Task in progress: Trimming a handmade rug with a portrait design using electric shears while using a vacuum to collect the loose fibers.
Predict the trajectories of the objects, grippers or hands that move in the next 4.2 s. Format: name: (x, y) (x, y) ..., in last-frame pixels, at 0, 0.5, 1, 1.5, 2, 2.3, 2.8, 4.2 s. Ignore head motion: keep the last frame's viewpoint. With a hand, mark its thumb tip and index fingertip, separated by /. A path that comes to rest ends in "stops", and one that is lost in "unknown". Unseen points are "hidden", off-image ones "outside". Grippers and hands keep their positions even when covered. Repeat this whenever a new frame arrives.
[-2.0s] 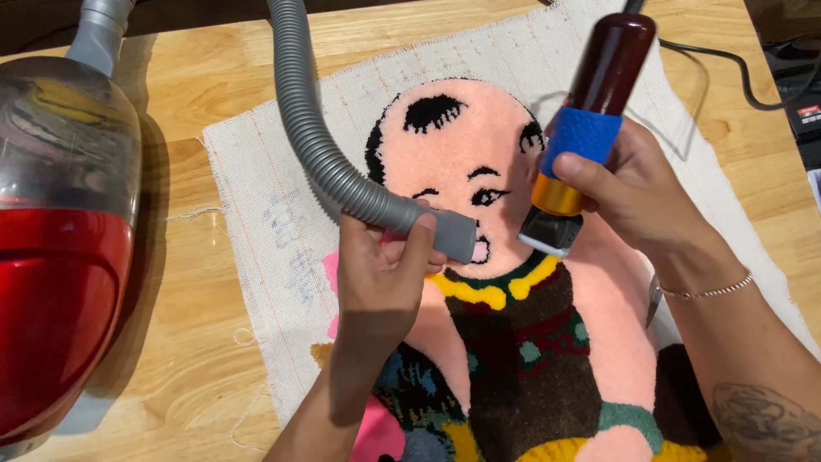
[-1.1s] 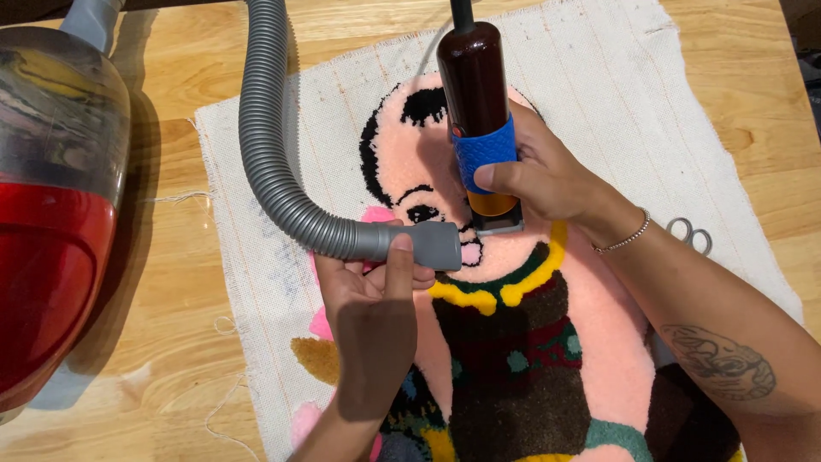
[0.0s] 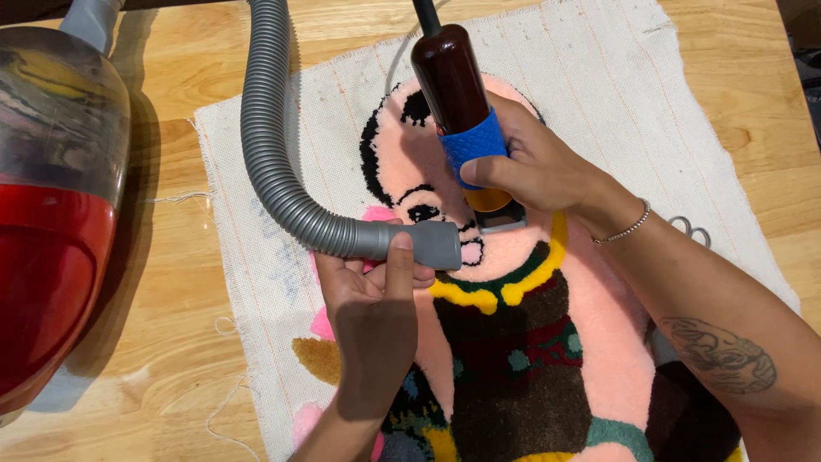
electric shears with blue grip: (472, 144) (464, 155) (472, 142) (456, 161) (457, 157) (470, 142) (468, 153) (481, 149)
right hand: (470, 175)/(441, 124) (465, 189)/(433, 131) (469, 175)/(439, 104) (456, 199)/(422, 132) (451, 192)/(424, 131) (456, 173)/(441, 116) (452, 184)/(441, 120) (456, 175)/(458, 132)

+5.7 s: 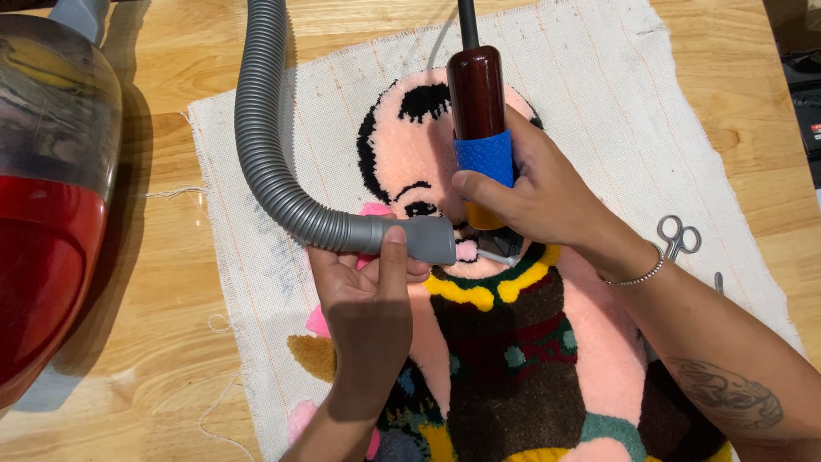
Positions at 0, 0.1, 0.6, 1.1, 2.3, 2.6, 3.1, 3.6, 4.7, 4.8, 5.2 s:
electric shears with blue grip: (484, 155) (483, 157) (535, 123) (600, 114) (599, 114) (602, 112) (601, 113) (598, 115) (605, 109) (603, 107) (632, 96)
gray ribbed vacuum hose with nozzle: (277, 198) (277, 198) (299, 172) (378, 146) (353, 133) (320, 141) (337, 118) (410, 69) (324, 45) (309, 46) (337, 67)
left hand: (399, 235)/(366, 214) (398, 235)/(365, 214) (426, 239)/(395, 215) (493, 256)/(457, 230) (468, 242)/(446, 204) (432, 246)/(408, 211) (427, 230)/(413, 188) (453, 201)/(457, 144) (399, 147)/(389, 107) (388, 147)/(377, 113) (418, 172)/(401, 139)
right hand: (457, 182)/(459, 128) (457, 184)/(458, 130) (511, 135)/(510, 116) (614, 97)/(576, 101) (617, 93)/(574, 98) (622, 94)/(575, 99) (621, 94)/(577, 99) (618, 96)/(574, 103) (627, 91)/(577, 98) (627, 90)/(577, 96) (628, 89)/(612, 89)

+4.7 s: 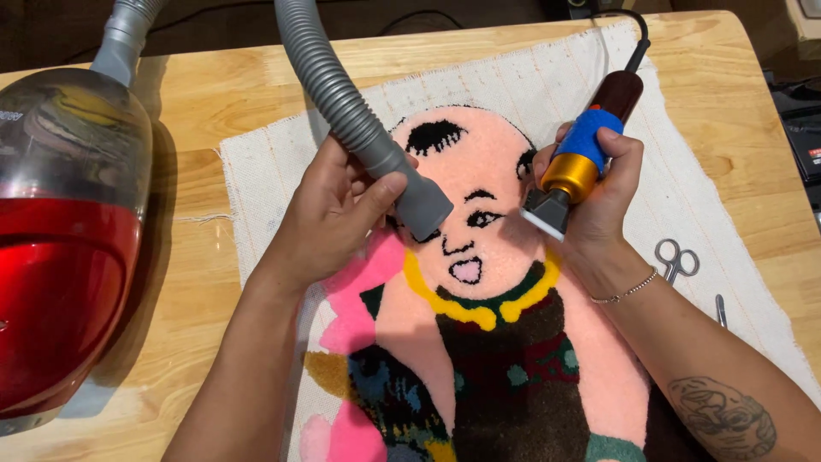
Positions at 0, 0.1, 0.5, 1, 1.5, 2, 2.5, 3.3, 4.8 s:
electric shears with blue grip: (589, 144) (587, 142) (612, 132) (637, 191) (591, 222) (586, 221) (582, 217) (581, 214) (577, 209)
gray ribbed vacuum hose with nozzle: (333, 95) (320, 95) (345, 111) (362, 112) (367, 113) stops
left hand: (400, 182)/(392, 146) (390, 181)/(381, 151) (418, 204)/(403, 174) (433, 210)/(422, 176) (428, 205)/(420, 169) (430, 204)/(423, 171) (430, 205)/(424, 175) (430, 204)/(424, 172) (430, 207)/(425, 169)
right hand: (607, 129)/(563, 134) (607, 127)/(563, 132) (607, 127)/(595, 126) (576, 209)/(624, 182) (531, 232)/(550, 238) (524, 229)/(544, 235) (526, 223)/(549, 230) (526, 221)/(552, 222) (523, 220)/(544, 224)

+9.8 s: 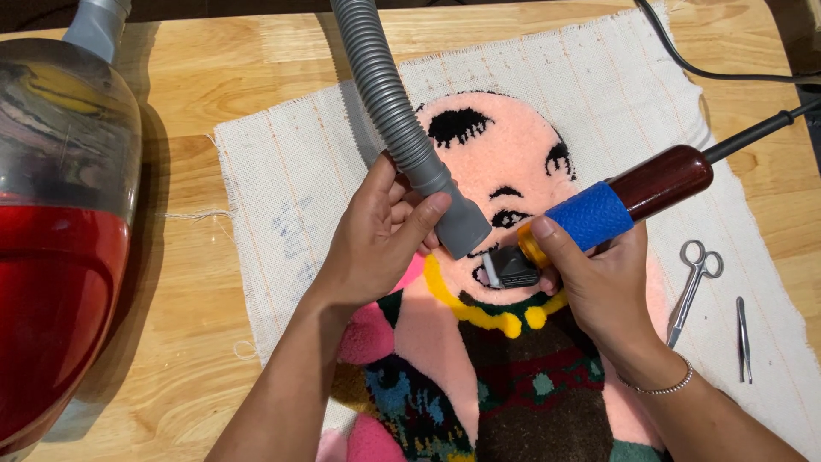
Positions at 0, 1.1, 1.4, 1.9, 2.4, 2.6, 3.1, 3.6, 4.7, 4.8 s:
electric shears with blue grip: (593, 217) (586, 217) (583, 217) (585, 215) (589, 215) (587, 216) (581, 228) (589, 232) (630, 223) (641, 217)
gray ribbed vacuum hose with nozzle: (386, 104) (385, 102) (385, 102) (385, 102) (384, 101) (384, 101) (382, 99) (385, 99) (387, 105) (400, 113)
left hand: (444, 198)/(437, 158) (442, 194)/(436, 154) (441, 194)/(434, 152) (439, 195)/(432, 146) (438, 194)/(432, 151) (438, 193)/(432, 147) (436, 192)/(431, 149) (438, 191)/(432, 149) (453, 209)/(440, 161) (470, 229)/(450, 162)
right hand: (540, 220)/(555, 228) (534, 221)/(555, 217) (533, 222)/(555, 216) (529, 223)/(537, 227) (535, 221)/(548, 227) (532, 225)/(543, 230) (527, 239)/(535, 237) (534, 243)/(555, 239) (579, 223)/(601, 220) (590, 215)/(617, 212)

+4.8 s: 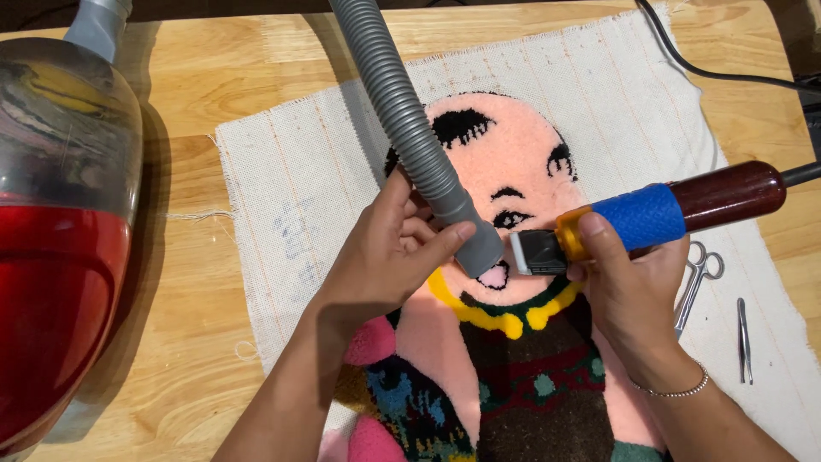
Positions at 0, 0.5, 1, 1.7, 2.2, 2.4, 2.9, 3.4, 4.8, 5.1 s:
electric shears with blue grip: (640, 218) (651, 209) (659, 203) (657, 203) (658, 201) (659, 201) (654, 200) (652, 200) (610, 154) (517, 136)
gray ribbed vacuum hose with nozzle: (400, 113) (476, 108) (505, 106) (496, 108) (465, 86) (484, 96) (466, 87) (464, 97) (311, 121) (315, 117)
left hand: (469, 229)/(450, 162) (504, 238)/(500, 190) (515, 229)/(516, 162) (514, 238)/(513, 167) (490, 200)/(484, 150) (504, 220)/(500, 151) (494, 201)/(489, 137) (495, 224)/(495, 156) (405, 204)/(381, 173) (408, 203)/(378, 168)
right hand: (589, 216)/(616, 213) (607, 203)/(610, 206) (625, 192)/(620, 194) (624, 191)/(614, 194) (627, 190)/(620, 193) (626, 191)/(615, 194) (623, 191)/(610, 190) (617, 191)/(606, 191) (581, 188)/(589, 156) (500, 171)/(494, 125)

